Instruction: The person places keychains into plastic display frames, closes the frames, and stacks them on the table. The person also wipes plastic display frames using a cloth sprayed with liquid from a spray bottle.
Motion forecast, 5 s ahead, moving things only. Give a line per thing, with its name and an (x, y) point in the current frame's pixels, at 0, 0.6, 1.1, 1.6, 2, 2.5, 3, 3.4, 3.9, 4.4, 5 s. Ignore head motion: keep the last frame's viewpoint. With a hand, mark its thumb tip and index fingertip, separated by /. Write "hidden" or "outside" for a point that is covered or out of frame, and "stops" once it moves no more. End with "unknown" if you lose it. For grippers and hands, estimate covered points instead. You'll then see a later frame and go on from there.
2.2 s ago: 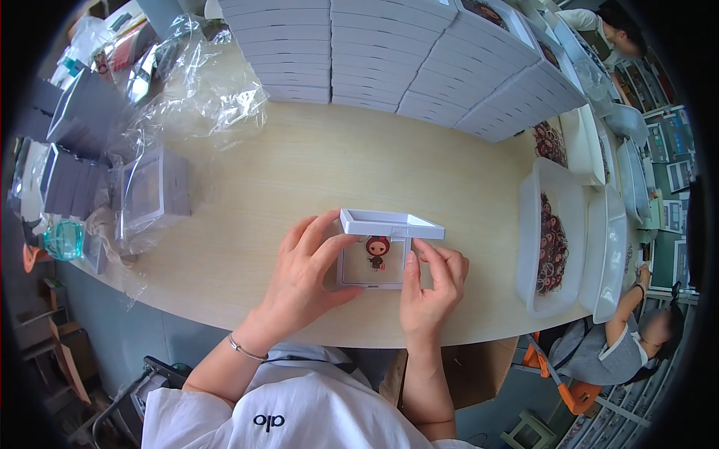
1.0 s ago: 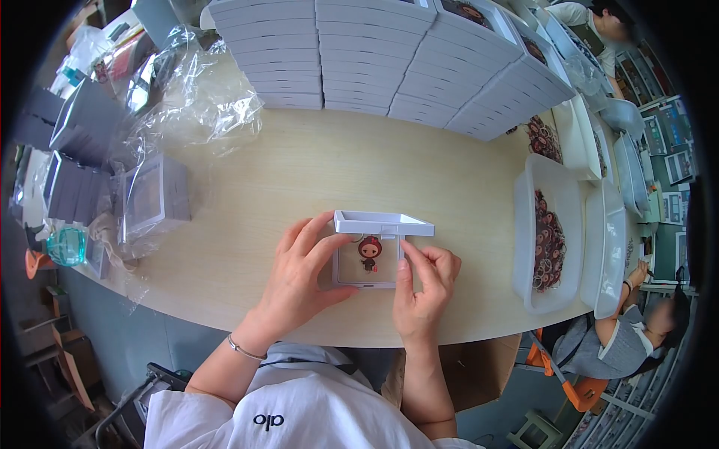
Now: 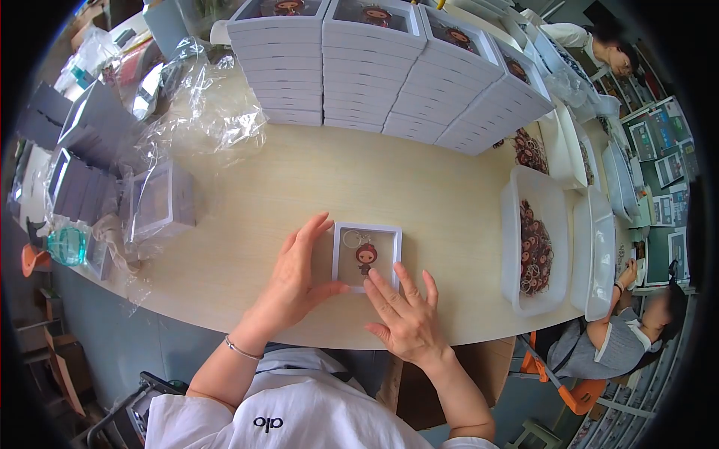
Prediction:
white plastic display frame: (366, 257) (364, 256) (286, 181) (239, 164) (232, 117) (243, 102) stops
red cartoon figure keychain: (366, 257) (366, 259) (290, 183) (240, 162) (241, 142) (242, 120) (244, 102) stops
white plastic display frame: (149, 202) (149, 202) (149, 202) (149, 202) (149, 202) (149, 202) (149, 202) (149, 202) (149, 202) (153, 201) (125, 223)
clear crumpled plastic wrap: (211, 118) (211, 118) (197, 118) (190, 107) (185, 103) (168, 114) (153, 130) (157, 140) (181, 134) (183, 121) (183, 121)
left hand: (344, 293)/(322, 214) (322, 278)/(295, 230) (242, 194)/(255, 172) (185, 129)/(193, 118) (182, 128)/(187, 113) (142, 144)/(146, 110) (170, 271)/(174, 245) (147, 269)/(139, 257) (136, 182)/(135, 181) (115, 212)/(128, 217) (98, 250)/(100, 228)
right hand: (366, 323)/(366, 285) (363, 298)/(372, 216) (285, 223)/(293, 147) (245, 198)/(242, 131) (234, 134)/(238, 92) (235, 115)/(246, 76) (129, 178)/(125, 166) (152, 249)/(150, 243) (154, 246)/(152, 243) (145, 238)/(144, 231) (128, 281)/(129, 255)

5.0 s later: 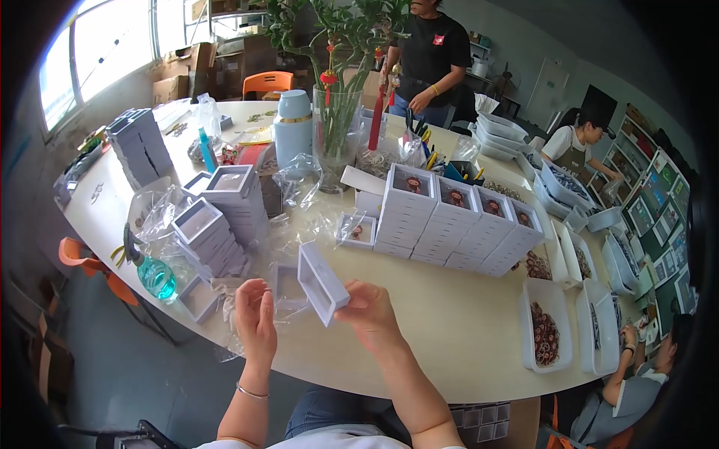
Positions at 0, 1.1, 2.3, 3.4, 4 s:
white plastic display frame: (321, 283) (451, 371) (459, 387) (445, 342) (445, 342)
red cartoon figure keychain: hidden hidden hidden (500, 348) (456, 396)
left hand: (268, 294)/(265, 280) (441, 405)/(429, 324) (451, 410)/(458, 343) (468, 367)/(468, 359) (449, 385)/(451, 396)
right hand: (328, 315)/(335, 300) (441, 404)/(482, 341) (509, 364)/(489, 344) (503, 353)/(510, 332) (470, 394)/(475, 387)

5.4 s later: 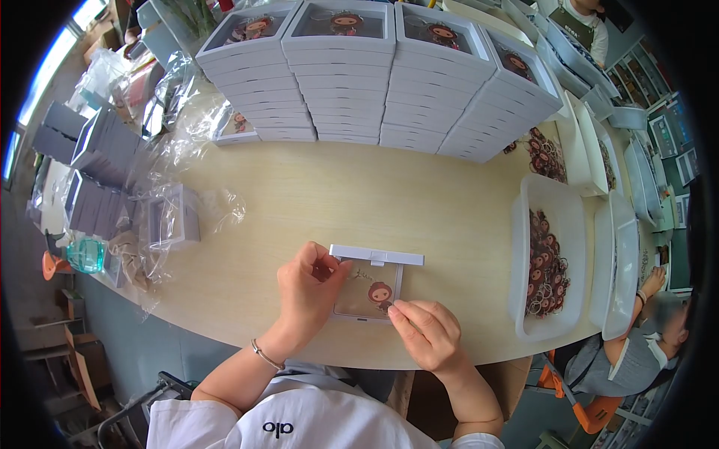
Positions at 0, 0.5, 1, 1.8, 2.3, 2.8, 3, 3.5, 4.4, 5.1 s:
red cartoon figure keychain: (380, 294) (379, 278) (367, 283) stops
left hand: (346, 263)/(329, 267) (346, 264)/(327, 265) (345, 264)/(328, 262) (334, 320)/(321, 278) (333, 320)/(320, 281) (333, 320)/(322, 282) (333, 320)/(322, 282) (332, 320)/(320, 282) (333, 322)/(319, 282) (337, 321)/(320, 262)
right hand: (397, 316)/(395, 307) (394, 301)/(390, 291) (375, 314)/(374, 303) (375, 308)/(395, 273) (361, 308)/(380, 269) (361, 306)/(380, 270) (360, 306)/(379, 270) (388, 307)/(417, 286) (377, 301)/(367, 257) (371, 333)/(409, 256)

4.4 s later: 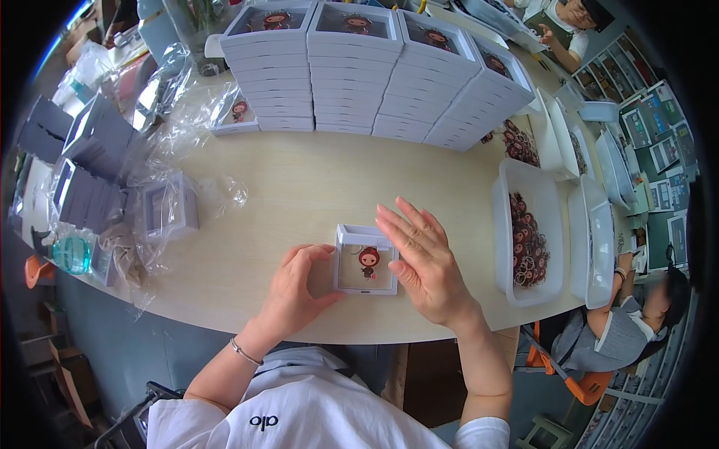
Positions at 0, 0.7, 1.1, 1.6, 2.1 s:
white plastic display frame: (367, 262) (368, 260) (289, 213) (226, 166) (232, 104)
red cartoon figure keychain: (368, 260) (368, 260) (288, 213) (222, 170) hidden
left hand: (340, 298)/(327, 256) (345, 295)/(329, 236) (256, 285)/(236, 258) (196, 144)/(189, 134) (193, 133)/(201, 119)
right hand: (387, 266)/(379, 223) (377, 305)/(411, 226) (305, 259)/(278, 165) (227, 206)/(226, 127) (236, 126)/(237, 96)

